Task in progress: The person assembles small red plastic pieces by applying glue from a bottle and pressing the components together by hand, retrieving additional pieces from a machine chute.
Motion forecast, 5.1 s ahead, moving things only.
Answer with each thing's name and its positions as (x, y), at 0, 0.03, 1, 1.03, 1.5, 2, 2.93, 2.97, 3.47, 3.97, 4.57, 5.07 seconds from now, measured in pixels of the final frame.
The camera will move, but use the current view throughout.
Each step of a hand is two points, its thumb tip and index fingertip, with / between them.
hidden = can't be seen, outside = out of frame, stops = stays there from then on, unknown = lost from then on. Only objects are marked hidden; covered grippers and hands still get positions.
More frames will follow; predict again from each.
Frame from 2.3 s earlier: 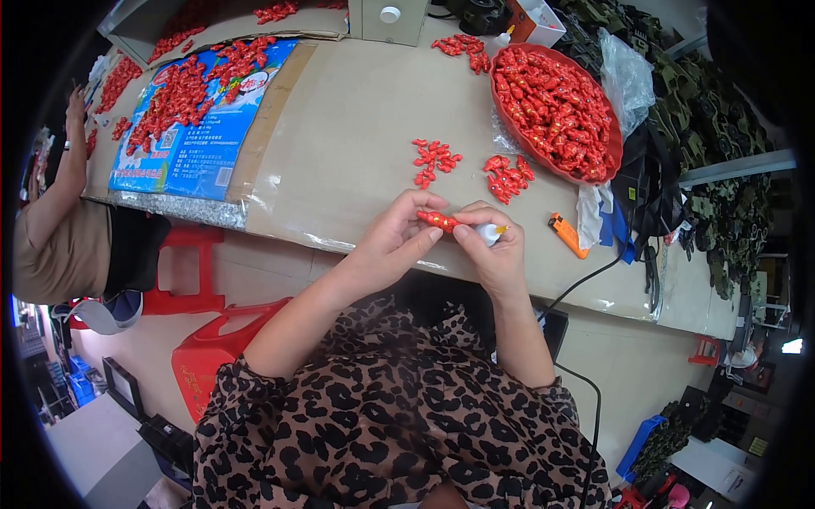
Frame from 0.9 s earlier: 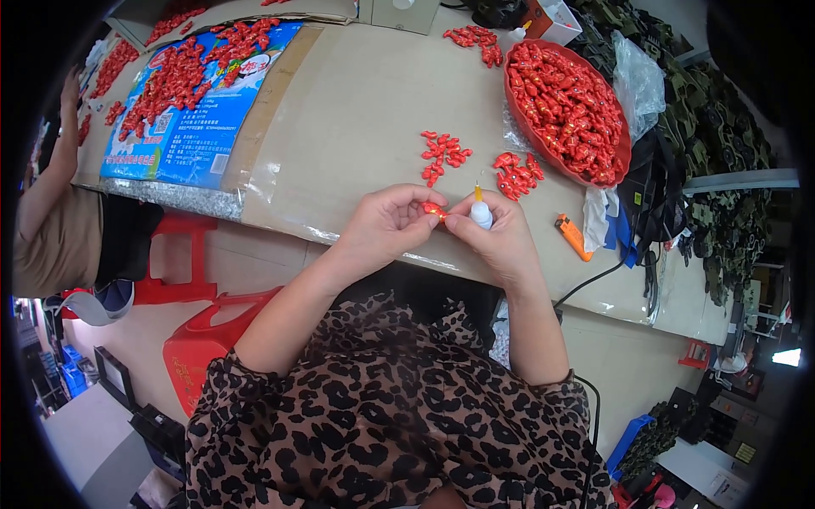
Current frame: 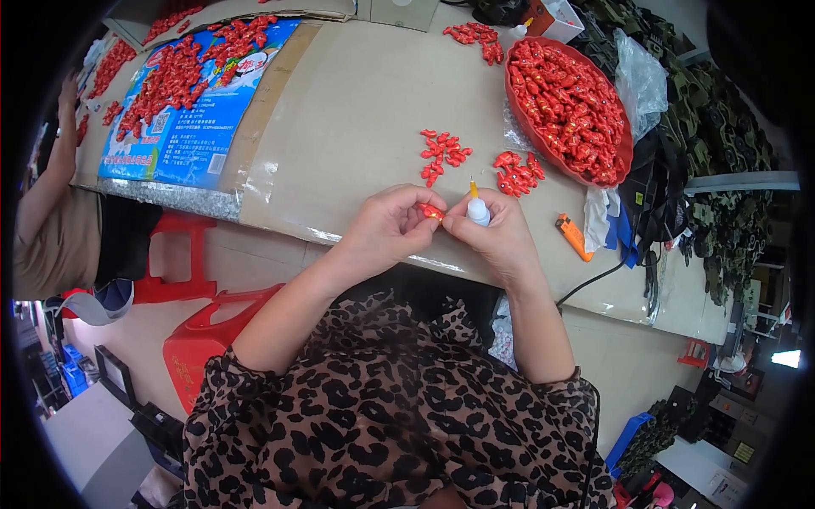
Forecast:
white glue bottle with yellow nozzle: (478, 210) (478, 210) (478, 209) (478, 209) (480, 208) (479, 208) (477, 210) (477, 210) (490, 213) (489, 217) (510, 225) (507, 225)
red plastic toy with gold markings: (432, 213) (432, 213) (433, 216) (433, 216) (431, 207) (431, 205) (430, 207) (429, 207) (446, 210) (448, 209) (446, 202) (507, 142)
left hand: (431, 226)/(441, 211) (431, 226)/(441, 211) (430, 230)/(442, 215) (430, 230)/(442, 215) (436, 221)/(444, 207) (435, 219)/(443, 207) (432, 224)/(444, 212) (432, 224)/(444, 212) (434, 201)/(447, 208) (436, 202)/(446, 211) (441, 203)/(446, 195) (499, 147)/(494, 137)
right hand: (451, 222)/(451, 220) (451, 222)/(451, 220) (452, 224)/(453, 223) (451, 224)/(452, 223) (451, 217)/(451, 216) (451, 216)/(450, 215) (448, 217)/(448, 216) (448, 217)/(448, 216) (457, 214)/(455, 206) (457, 214)/(455, 211) (475, 226)/(481, 215) (496, 231)/(498, 206)

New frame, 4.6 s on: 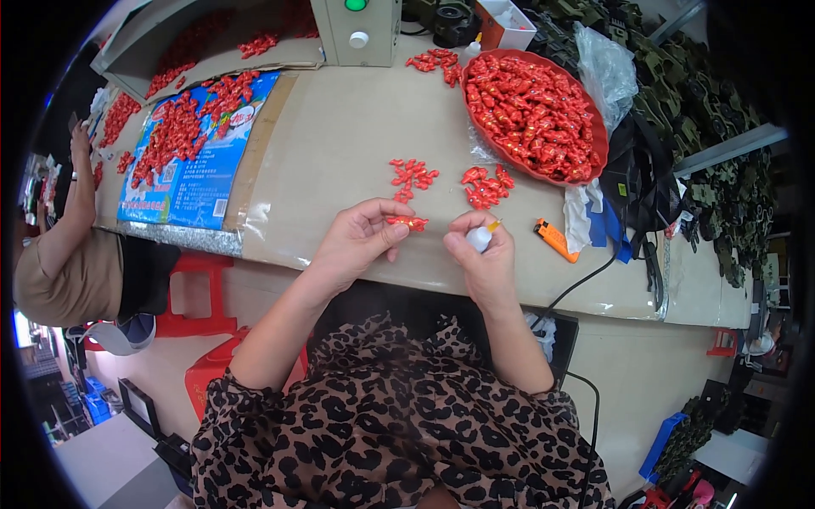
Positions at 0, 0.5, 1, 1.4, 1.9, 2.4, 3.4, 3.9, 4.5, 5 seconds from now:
white glue bottle with yellow nozzle: (480, 237) (477, 237) (485, 238) (493, 237) (484, 235) (484, 238) (487, 219) (474, 237) stops
red plastic toy with gold markings: (407, 223) (468, 158) (455, 154) stops
left hand: (408, 224)/(415, 217) (466, 164)/(462, 155) (296, 56)/(298, 55) (329, 46)/(330, 39) (344, 47)/(344, 47) (317, 37)/(321, 34) (417, 233)/(408, 210) (416, 236)/(405, 214) stops
right hand: (445, 242)/(451, 231) (466, 244)/(467, 220) (494, 241)/(488, 214) (504, 239)/(498, 216) (492, 238)/(489, 212) (493, 239)/(491, 208) (502, 222)/(497, 206) (471, 240)/(482, 227) stops

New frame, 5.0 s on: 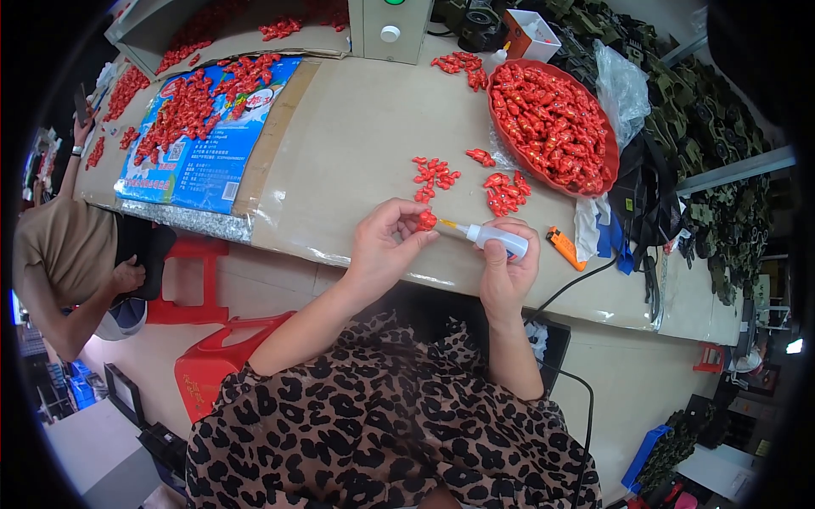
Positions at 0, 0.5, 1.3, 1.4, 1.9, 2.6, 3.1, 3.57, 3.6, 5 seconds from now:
left hand: (436, 236)/(426, 214) (435, 235)/(426, 211) (422, 223)/(436, 217) (418, 221)/(436, 220) stops
right hand: (492, 242)/(503, 231) (491, 242)/(502, 230) (527, 225)/(518, 214) (523, 227)/(514, 215) (495, 236)/(501, 224) unknown

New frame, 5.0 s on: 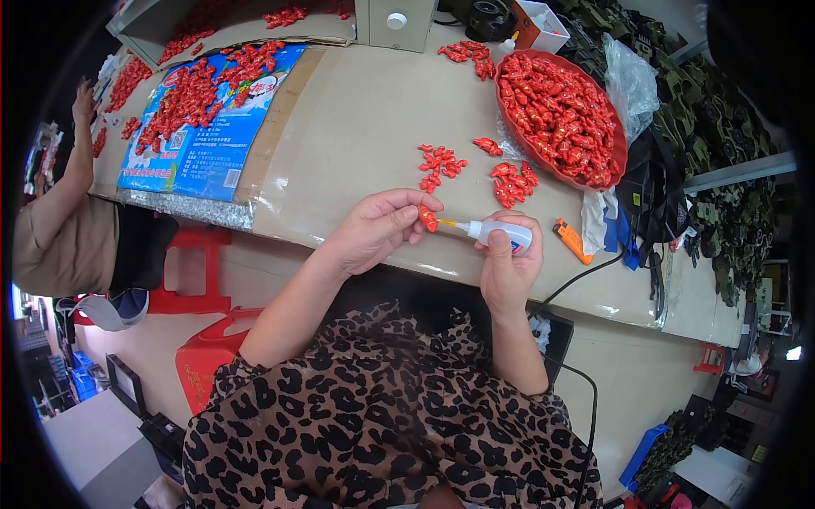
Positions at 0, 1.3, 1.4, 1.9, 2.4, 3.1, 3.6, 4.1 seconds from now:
white glue bottle with yellow nozzle: (498, 233) (498, 235) (498, 236) (499, 233) (498, 225) (497, 214) (451, 199) (509, 194)
red plastic toy body with gold markings: (428, 219) (427, 211) (427, 211) (427, 211) (423, 207) (400, 188) (393, 191) (406, 196)
left hand: (418, 210)/(440, 210) (424, 219)/(426, 200) (424, 219)/(426, 199) (426, 222)/(431, 195) (423, 220)/(426, 198) (396, 201)/(400, 178) (385, 206)/(389, 183) (392, 205)/(400, 191)

